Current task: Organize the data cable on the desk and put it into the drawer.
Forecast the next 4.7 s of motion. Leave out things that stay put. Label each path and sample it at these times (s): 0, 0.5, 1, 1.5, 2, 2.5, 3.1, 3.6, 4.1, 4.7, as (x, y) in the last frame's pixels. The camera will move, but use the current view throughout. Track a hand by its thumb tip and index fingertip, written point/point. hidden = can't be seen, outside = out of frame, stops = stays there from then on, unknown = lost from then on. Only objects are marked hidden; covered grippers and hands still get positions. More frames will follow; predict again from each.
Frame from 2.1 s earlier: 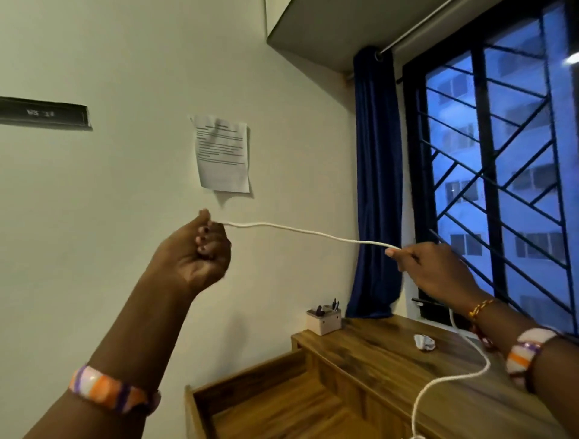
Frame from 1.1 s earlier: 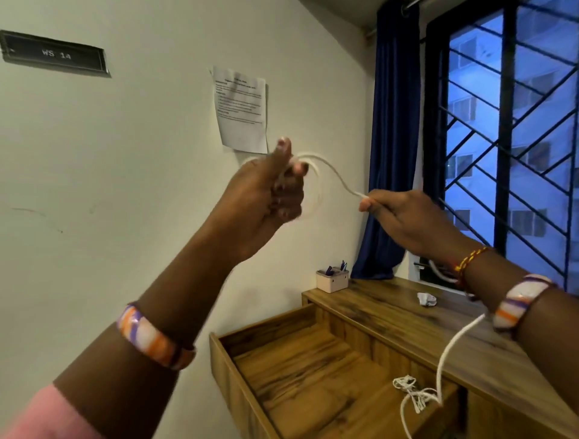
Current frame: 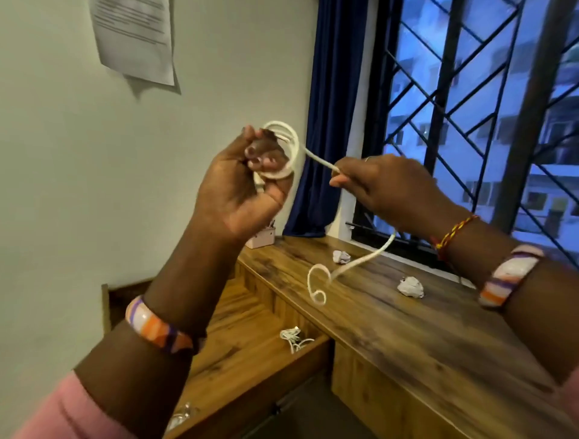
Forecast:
white data cable: (288, 152) (360, 199) (404, 196) (385, 155) (403, 160) (383, 142) (363, 212) (222, 130) outside (52, 309)
left hand: (263, 122)/(260, 131) (314, 151)/(316, 150) (405, 189)/(402, 207) (370, 146)/(380, 144) (396, 148)/(386, 154) (375, 125)/(384, 129) (384, 178)/(373, 218) (245, 120)/(247, 155) (47, 181)/outside (34, 225)/(96, 244)
right hand: (331, 178)/(337, 171) (428, 228)/(406, 216) (449, 179)/(445, 179) (438, 181)/(428, 174) (430, 159)/(423, 154) (412, 161)/(411, 162) (388, 179)/(382, 181) (230, 195)/(233, 186) outside (45, 205)/outside

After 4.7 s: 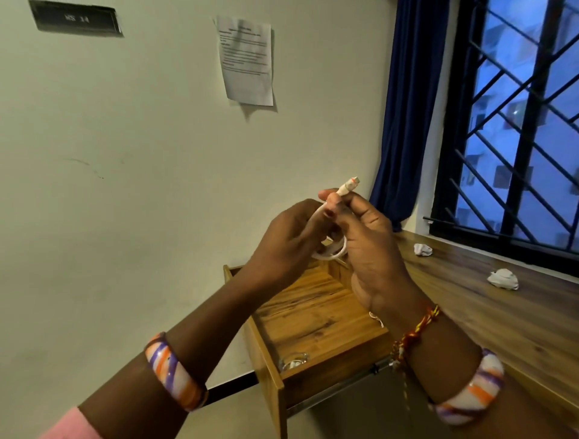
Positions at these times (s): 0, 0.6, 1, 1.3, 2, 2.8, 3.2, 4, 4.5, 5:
white data cable: (333, 243) (413, 197) (437, 197) (465, 200) (504, 200) (462, 236) (419, 219) (212, 209) (223, 221) (315, 215)
left hand: (332, 206)/(343, 216) (406, 187)/(393, 185) (436, 192)/(428, 184) (465, 194)/(454, 196) (501, 197)/(494, 192) (463, 235)/(462, 235) (414, 213)/(410, 218) (204, 204)/(206, 208) (214, 213)/(215, 222) (314, 207)/(317, 211)
right hand: (326, 198)/(316, 192) (400, 179)/(396, 188) (425, 202)/(418, 196) (469, 202)/(465, 211) (502, 203)/(495, 201) (464, 234)/(462, 220) (424, 218)/(416, 206) (204, 207)/(206, 196) (222, 218)/(209, 213) (313, 222)/(307, 217)

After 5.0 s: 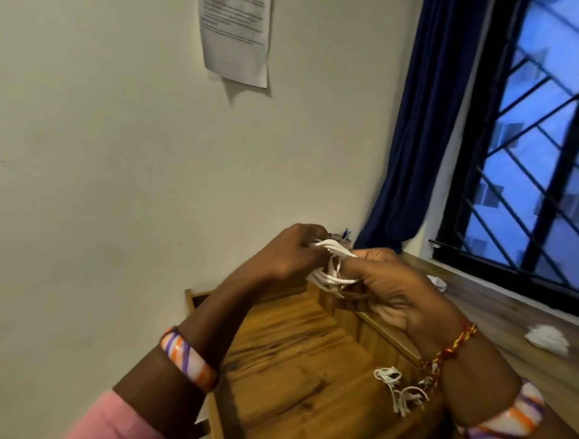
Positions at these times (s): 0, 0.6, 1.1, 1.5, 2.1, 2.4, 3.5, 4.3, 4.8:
white data cable: (333, 264) (534, 274) outside outside (543, 241) (545, 252) outside (486, 342) (367, 300)
left hand: (333, 249)/(337, 256) (530, 264)/(516, 246) outside outside (551, 240)/(556, 246) (554, 254)/(549, 255) outside (500, 343)/(504, 354) (374, 298)/(358, 318)
right hand: (329, 274)/(320, 267) (520, 281)/(524, 268) outside (578, 275)/(574, 262) (540, 240)/(546, 232) (539, 246)/(546, 239) outside (508, 296)/(492, 300) (384, 259)/(373, 273)

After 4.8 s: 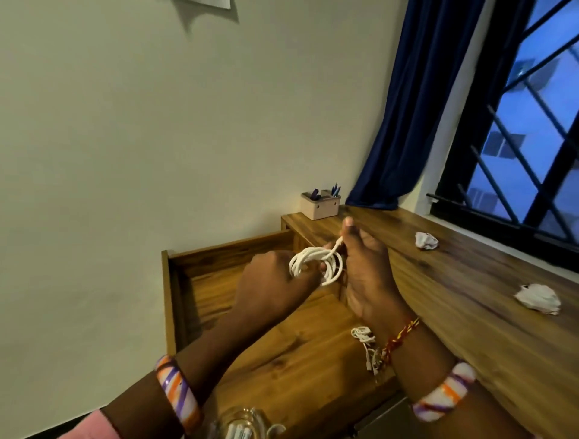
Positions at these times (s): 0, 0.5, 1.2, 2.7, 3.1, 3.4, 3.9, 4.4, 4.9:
white data cable: (318, 264) (306, 243) (437, 202) outside outside outside (458, 358) (349, 321) (356, 315)
left hand: (325, 262)/(304, 285) (290, 232)/(295, 212) (446, 191)/(426, 185) outside outside outside (460, 345)/(456, 351) (339, 324)/(347, 330) (339, 298)/(322, 298)
right hand: (343, 217)/(328, 233) (291, 205)/(285, 220) (440, 201)/(419, 204) outside outside outside (466, 345)/(455, 335) (411, 312)/(406, 292) (408, 311)/(401, 292)

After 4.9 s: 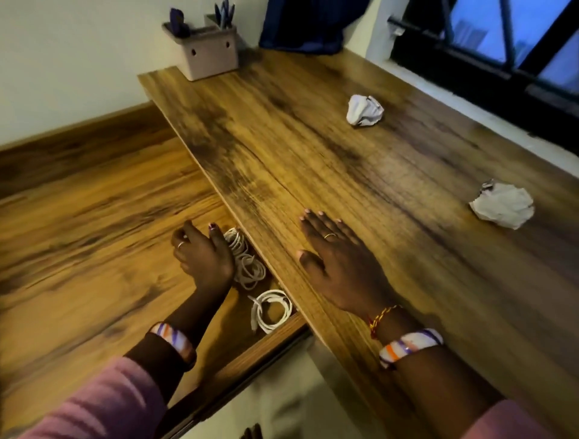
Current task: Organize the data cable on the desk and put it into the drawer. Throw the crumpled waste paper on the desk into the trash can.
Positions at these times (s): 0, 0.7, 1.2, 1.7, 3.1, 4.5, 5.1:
wooden drawer: (109, 262) (109, 262) (109, 262) (109, 262) (114, 262) (212, 200) hidden
small crumpled paper ball: (365, 110) (365, 110) (365, 110) (365, 110) (365, 110) (365, 110) (370, 129)
large crumpled paper ball: (503, 205) (503, 205) (503, 205) (503, 205) (503, 205) (503, 205) (476, 215)
left hand: (209, 225)/(189, 224) (300, 286)/(299, 243) outside/(214, 381) outside outside/(40, 424) (286, 258)/(298, 241) (370, 131)/(377, 118)
right hand: (299, 250)/(299, 214) (351, 363)/(345, 314) outside outside outside (281, 272)/(286, 260) (474, 200)/(482, 176)

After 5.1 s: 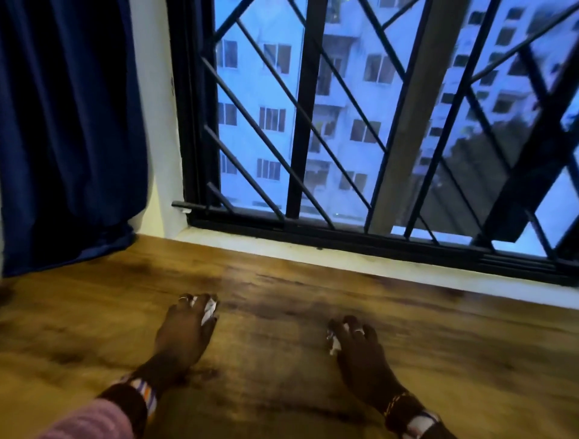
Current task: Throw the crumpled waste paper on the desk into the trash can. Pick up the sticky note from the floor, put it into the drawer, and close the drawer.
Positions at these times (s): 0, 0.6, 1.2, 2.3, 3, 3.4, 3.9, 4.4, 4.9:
small crumpled paper ball: (207, 310) (195, 394) outside outside outside outside outside outside hidden
large crumpled paper ball: (337, 341) (290, 400) outside outside outside outside outside outside hidden
left hand: (211, 322)/(210, 304) outside/(196, 416) outside unknown
right hand: (334, 345)/(325, 319) outside outside unknown

